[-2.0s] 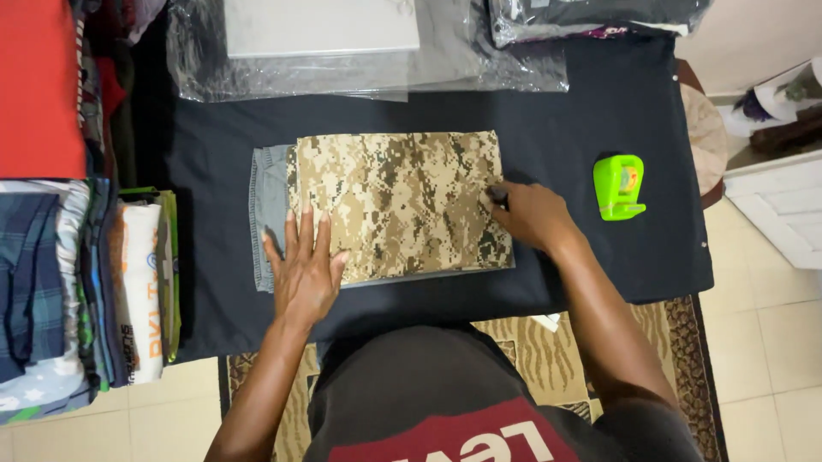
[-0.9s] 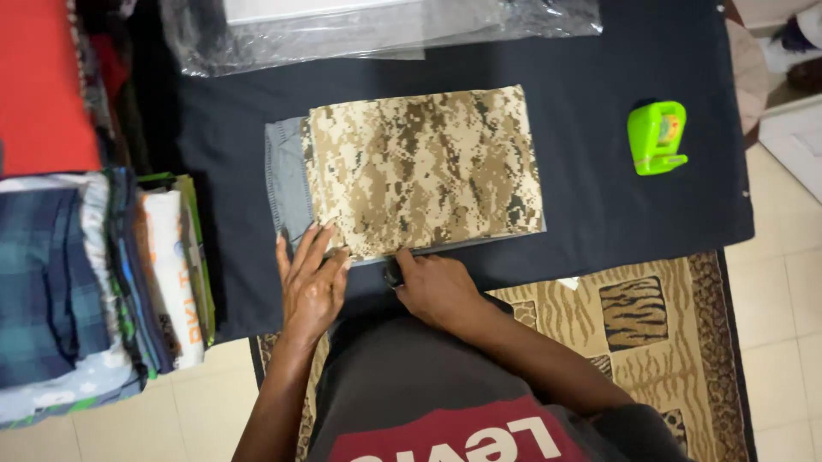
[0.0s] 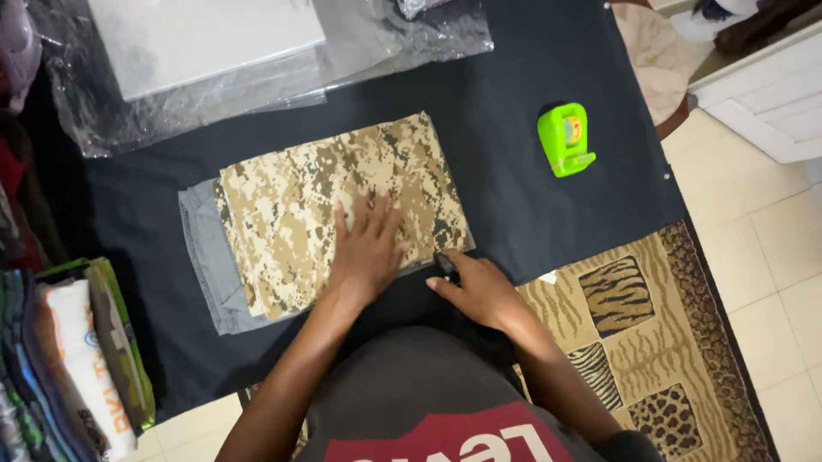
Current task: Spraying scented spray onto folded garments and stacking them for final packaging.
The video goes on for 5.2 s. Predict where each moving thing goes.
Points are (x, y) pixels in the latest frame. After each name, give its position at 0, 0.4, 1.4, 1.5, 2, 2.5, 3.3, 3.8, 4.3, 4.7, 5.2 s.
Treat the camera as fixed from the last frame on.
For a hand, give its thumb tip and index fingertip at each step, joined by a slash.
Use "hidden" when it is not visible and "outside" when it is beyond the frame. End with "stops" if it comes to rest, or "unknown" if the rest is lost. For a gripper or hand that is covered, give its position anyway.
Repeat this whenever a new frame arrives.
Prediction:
black spray bottle: (450, 269) (494, 304) (505, 167) (523, 134) (540, 120) (552, 117) stops
left hand: (406, 242)/(396, 205) (441, 253)/(432, 207) (445, 194)/(428, 142) (445, 192)/(430, 141) (450, 194)/(433, 142) (424, 194)/(401, 147) (268, 253)/(220, 222) (22, 282)/outside outside outside outside
right hand: (431, 281)/(445, 258) (442, 257)/(454, 244) (491, 119)/(496, 99) (526, 87)/(540, 66) (551, 84)/(604, 46) (529, 153)/(606, 113) (405, 159)/(412, 127) (77, 158)/(84, 139) outside outside outside

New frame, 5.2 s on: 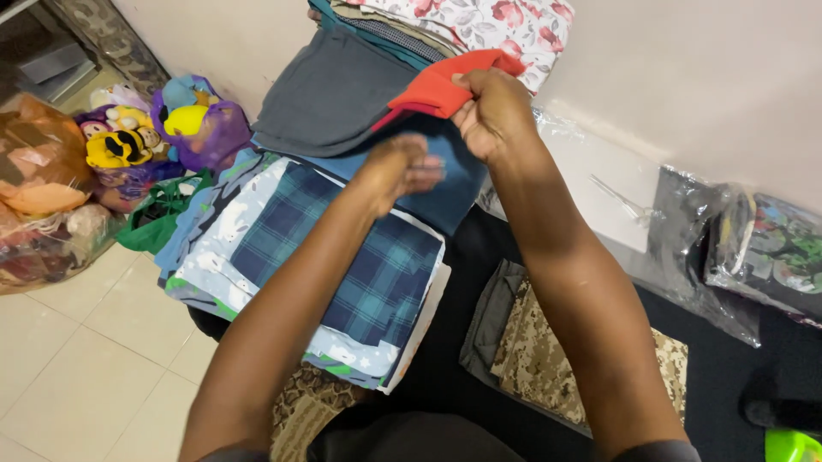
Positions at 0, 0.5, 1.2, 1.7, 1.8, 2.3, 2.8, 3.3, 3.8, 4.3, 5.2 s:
gray and red polo shirt: (366, 92) (375, 116) (483, 198) (614, 328) (614, 339) (573, 230) (676, 243) (607, 367) (572, 361) (592, 362) (568, 364)
left hand: (420, 149)/(426, 144) (364, 84)/(395, 72) (438, 223)/(464, 226) (511, 267)/(540, 281) (513, 268)/(542, 283) (504, 268)/(529, 292) (586, 284)/(634, 294) (584, 282)/(631, 297) (526, 283)/(557, 295) (502, 290)/(535, 301) (471, 279)/(470, 262)
right hand: (464, 75)/(468, 66) (480, 128)/(473, 93) (641, 268)/(681, 234) (735, 407)/(736, 378) (751, 392)/(743, 363) (657, 195)/(677, 182) (777, 174)/(765, 181) (677, 396)/(669, 382) (665, 397)/(658, 377) (661, 434)/(681, 386) (664, 428)/(666, 388)

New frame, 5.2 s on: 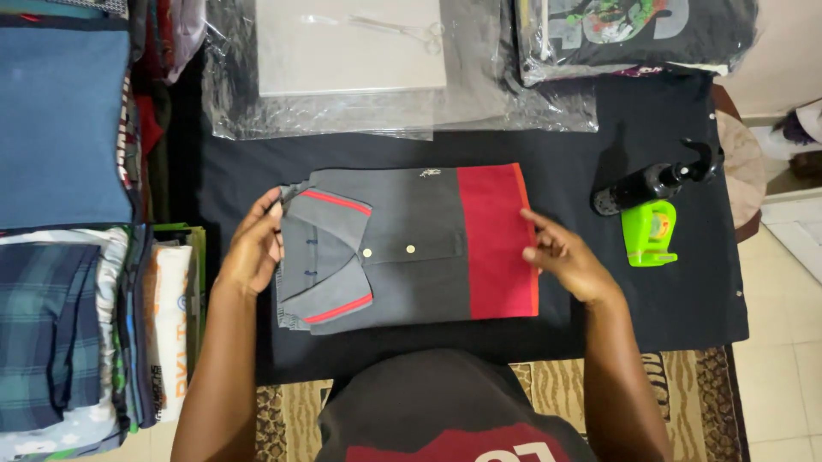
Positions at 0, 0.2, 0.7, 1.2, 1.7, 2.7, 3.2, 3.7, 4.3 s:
left hand: (278, 214)/(281, 192) (298, 187)/(284, 167) (305, 180)/(284, 151) (394, 229)/(378, 196) (400, 231)/(367, 187) (381, 191)/(361, 159) (380, 190)/(355, 162) (395, 209)/(375, 175) (366, 277)/(317, 243)
right hand: (524, 256)/(522, 214) (517, 208)/(519, 176) (512, 178)/(517, 151) (413, 238)/(425, 199) (500, 223)/(523, 191) (418, 213)/(433, 170) (489, 178)/(512, 148) (483, 210)/(509, 174) (476, 263)/(502, 223)

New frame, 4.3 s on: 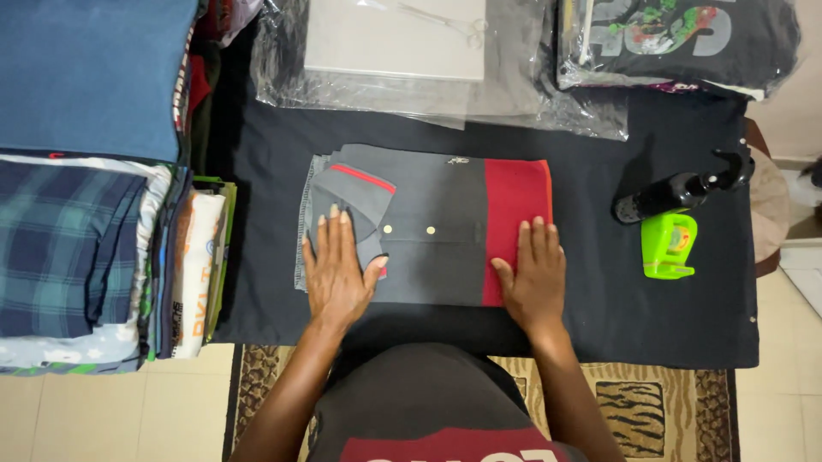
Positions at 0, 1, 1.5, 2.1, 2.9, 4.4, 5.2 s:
black spray bottle: (665, 196) (679, 199) (579, 238) (457, 213) (567, 249) (462, 335) (542, 365)
left hand: (385, 257)/(342, 216) (370, 261)/(324, 227) (369, 259)/(327, 226) (364, 260)/(328, 230) (366, 257)/(329, 227) (366, 259)/(332, 229) (408, 235)/(382, 198)
right hand: (493, 260)/(525, 225) (709, 176)/(782, 155) (561, 175)/(557, 165) (398, 162)/(412, 173) (524, 184)/(531, 201) (369, 315)/(383, 296) (497, 304)/(498, 292)

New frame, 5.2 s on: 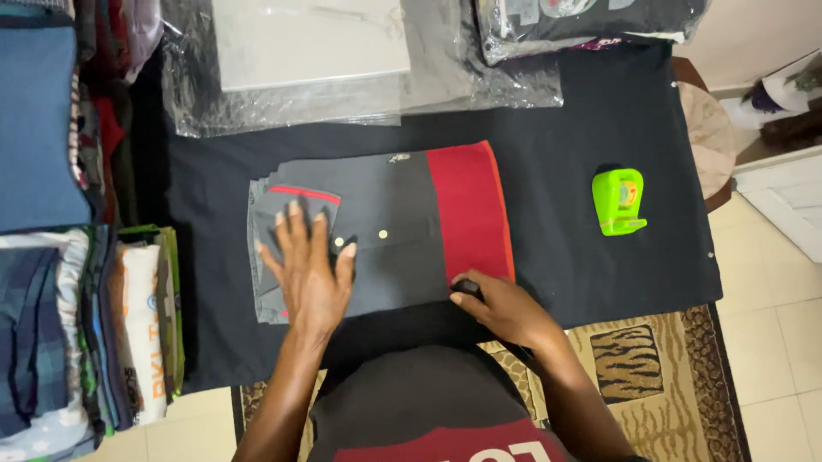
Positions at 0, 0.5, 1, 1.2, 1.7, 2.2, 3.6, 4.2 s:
black spray bottle: (511, 344) (514, 272) (509, 271) (508, 275) (571, 201) (583, 166) (572, 161) (572, 161)
left hand: (349, 248)/(315, 216) (461, 168)/(457, 153) (486, 152)/(477, 150) (487, 150)/(476, 149) (487, 144)/(478, 145) (477, 168)/(480, 144) (345, 256)/(309, 213) (113, 186)/(27, 157)
right hand: (453, 296)/(454, 283) (478, 211)/(477, 205) (474, 203)/(481, 207) (475, 203)/(480, 209) (605, 151)/(608, 137) (617, 133)/(650, 114) (464, 197)/(475, 174) (225, 165)/(216, 142)

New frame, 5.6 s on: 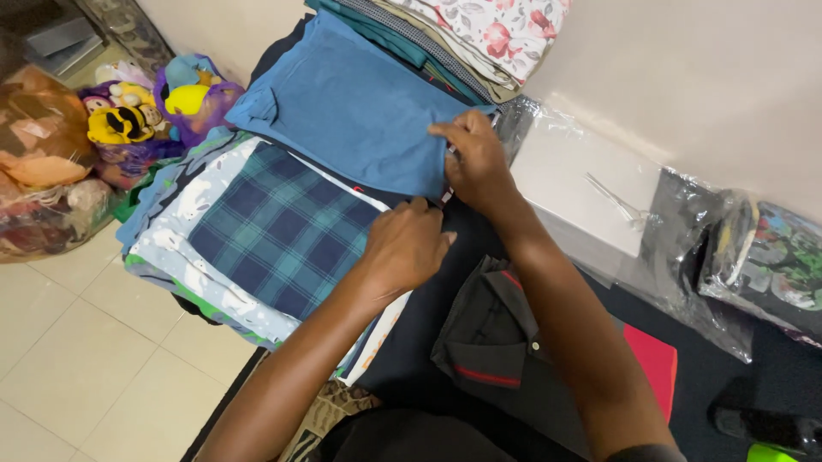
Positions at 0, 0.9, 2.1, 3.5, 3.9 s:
blue V-neck T-shirt: (353, 113) (459, 204) (556, 356) (528, 362) (524, 360)
left hand: (452, 238)/(432, 234) (412, 177)/(423, 165) (492, 322)/(503, 291) (469, 370)/(461, 294) (481, 285)/(471, 245)
right hand: (453, 152)/(433, 123) (599, 159)/(600, 160) (705, 366)/(692, 363) (619, 456)/(637, 408) (652, 394)/(655, 376)

